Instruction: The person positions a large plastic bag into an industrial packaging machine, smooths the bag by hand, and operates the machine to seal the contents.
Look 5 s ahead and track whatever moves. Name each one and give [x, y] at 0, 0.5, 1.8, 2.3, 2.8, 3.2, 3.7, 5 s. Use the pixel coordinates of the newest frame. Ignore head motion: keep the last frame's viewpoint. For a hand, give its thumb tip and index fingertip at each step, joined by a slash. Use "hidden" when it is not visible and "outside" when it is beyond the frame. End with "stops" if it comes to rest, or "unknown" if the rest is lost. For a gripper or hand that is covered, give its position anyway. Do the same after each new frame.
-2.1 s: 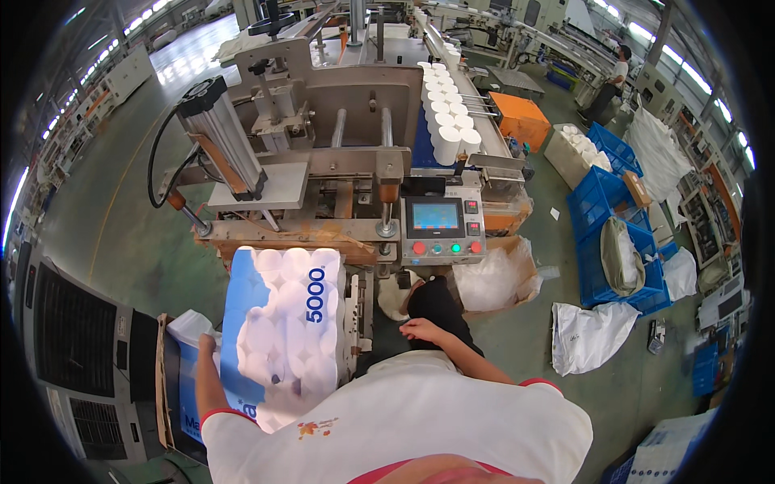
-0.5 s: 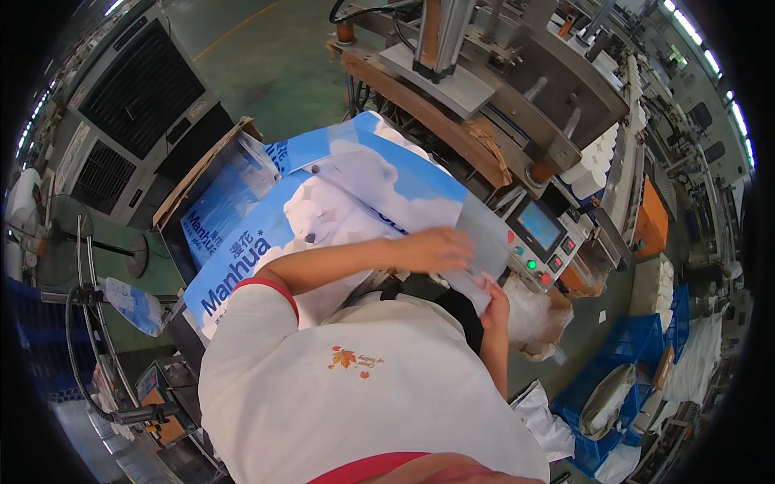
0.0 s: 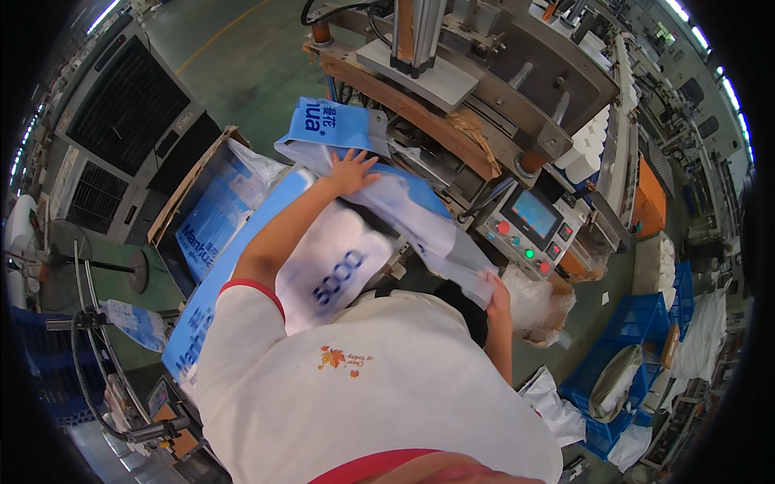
filled blue and white pack of paper rolls: [297, 266] [177, 375] hidden hidden hidden hidden hidden hidden
blue and white printed plastic bag: [387, 194] [340, 244] [327, 231] [320, 240] [314, 259] [313, 271] [309, 267] [338, 227]
clear plastic offcut strip: hidden [406, 152] [558, 304] hidden hidden hidden hidden hidden
left hand: [377, 180]/[373, 160] [300, 260]/[276, 239] [284, 255]/[256, 249] [282, 257]/[265, 248] [249, 316]/[237, 316] [257, 305]/[227, 301] [255, 319]/[232, 303] [333, 123]/[337, 119]
right hand: [490, 274]/[485, 268] [448, 230]/[451, 222] [541, 283]/[550, 280] [433, 213]/[437, 213] [438, 228]/[441, 228] [416, 197]/[421, 197] [438, 213]/[445, 211] [453, 193]/[452, 194]

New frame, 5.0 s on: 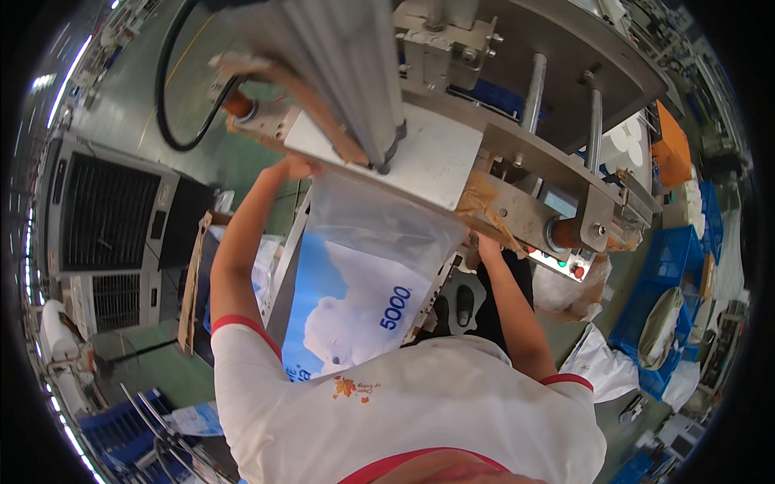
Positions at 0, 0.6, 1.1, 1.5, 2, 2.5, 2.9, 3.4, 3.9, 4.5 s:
blue and white printed plastic bag: [357, 290] [375, 269] [376, 261] [380, 251] [378, 258] [369, 257] [375, 235] [372, 238] [370, 240] hidden
left hand: [318, 171]/[322, 163] [346, 145]/[341, 136] [373, 144]/[365, 134] [374, 143]/[364, 132] [399, 179]/[381, 154] [407, 246]/[394, 221] [402, 240]/[391, 215] unknown
right hand: [473, 219]/[471, 217] [503, 187]/[507, 180] [495, 176]/[489, 166] [499, 172]/[489, 163] [478, 203]/[482, 201] [494, 306]/[506, 290] [489, 317]/[503, 301] stops

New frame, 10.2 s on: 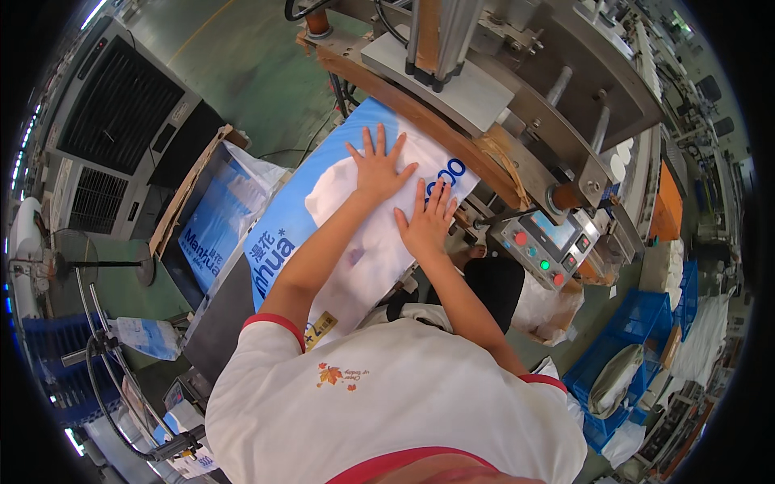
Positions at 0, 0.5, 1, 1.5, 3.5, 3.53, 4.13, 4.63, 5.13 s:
blue and white printed plastic bag: [354, 218] [349, 205] [351, 206] [335, 221] [383, 237] [389, 235] [403, 275] [385, 301] [385, 301]
blue and white printed plastic bag: hidden hidden hidden hidden [231, 201] [231, 201] [231, 201] [227, 177] [236, 185]
left hand: [414, 166]/[401, 134] [414, 166]/[402, 135] [410, 173]/[401, 140] [409, 174]/[397, 139] [405, 217]/[392, 179] [407, 214]/[394, 176] [329, 145]/[315, 122] [263, 169]/[252, 167] [223, 142]/[227, 136]
right hand: [398, 210]/[425, 181] [397, 210]/[423, 180] [388, 214]/[424, 179] [377, 214]/[420, 175] [414, 218]/[410, 239] [416, 214]/[413, 235] [471, 234]/[456, 245] [464, 273]/[455, 277] [465, 277]/[457, 278]

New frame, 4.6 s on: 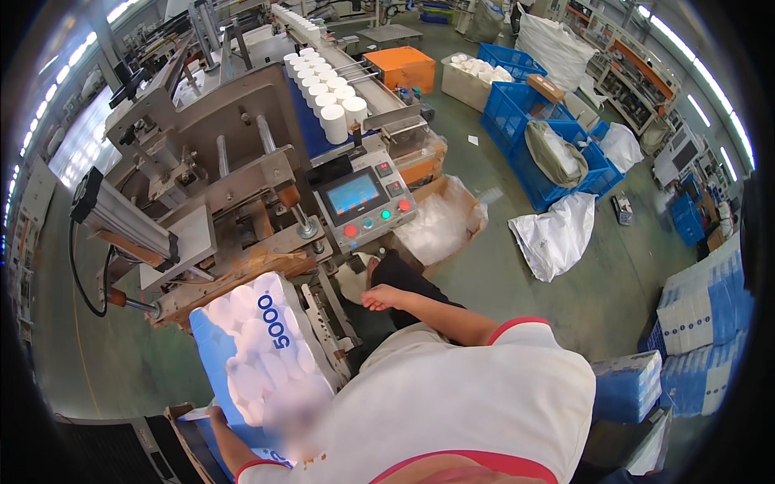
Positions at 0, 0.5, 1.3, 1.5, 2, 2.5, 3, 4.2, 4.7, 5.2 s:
blue and white printed plastic bag: [264, 363] [264, 363] [264, 363] [264, 363] [253, 408] outside outside hidden hidden hidden
blue and white printed plastic bag: [206, 436] [206, 430] [308, 345] [311, 339] [299, 355] [306, 403] [303, 410] [298, 394] [287, 381] [278, 372]
clear plastic offcut strip: hidden hidden hidden hidden [243, 294] [243, 294] [235, 297] [439, 227] hidden hidden
left hand: [215, 407]/[210, 414] [171, 418]/[170, 413] [342, 322]/[329, 299] [322, 338]/[313, 317] [302, 349]/[288, 328] [301, 416]/[286, 407] [321, 395]/[298, 384] [310, 392]/[288, 380] [303, 397]/[282, 386] [250, 343]/[234, 341]
right hand: [360, 293]/[362, 301] [360, 294]/[361, 302] [410, 280]/[408, 283] [410, 287]/[407, 289] [391, 279]/[393, 282] [339, 300]/[339, 297] [273, 281]/[274, 277] [393, 254]/[392, 251] [293, 311]/[289, 307] [280, 320]/[278, 322]

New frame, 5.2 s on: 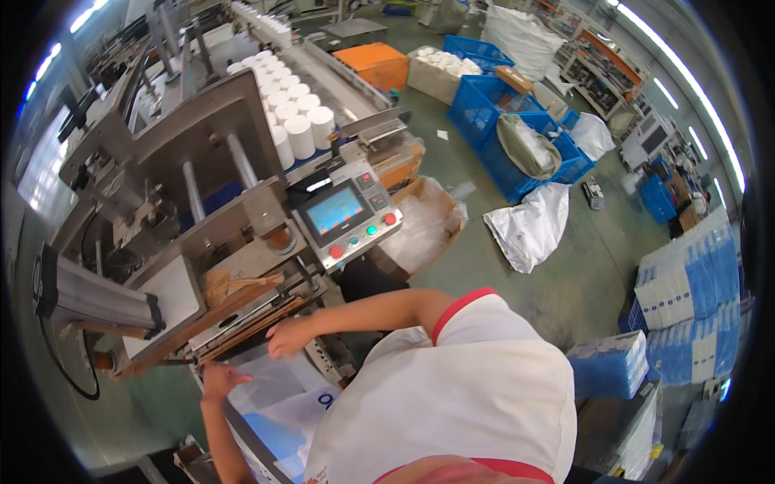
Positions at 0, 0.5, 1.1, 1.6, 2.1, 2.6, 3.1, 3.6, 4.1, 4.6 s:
blue and white printed plastic bag: [288, 411] [282, 406] [282, 394] [274, 385] [274, 376] [268, 368] [263, 371] [261, 369] [262, 368] hidden
left hand: [249, 380]/[231, 379] [199, 379]/[195, 376] [175, 347]/[173, 343] [185, 354]/[178, 351] [185, 319]/[177, 318] [184, 317]/[173, 317] [180, 322]/[170, 321] [283, 334]/[258, 327] [279, 332]/[254, 325] unknown
right hand: [280, 357]/[278, 358] [294, 309]/[296, 309] [289, 275]/[286, 276] [273, 258]/[270, 254] [255, 256]/[253, 251] [249, 258]/[250, 244] [247, 249]/[246, 235] [322, 300]/[315, 289] [382, 310]/[379, 290] [385, 305]/[383, 286]

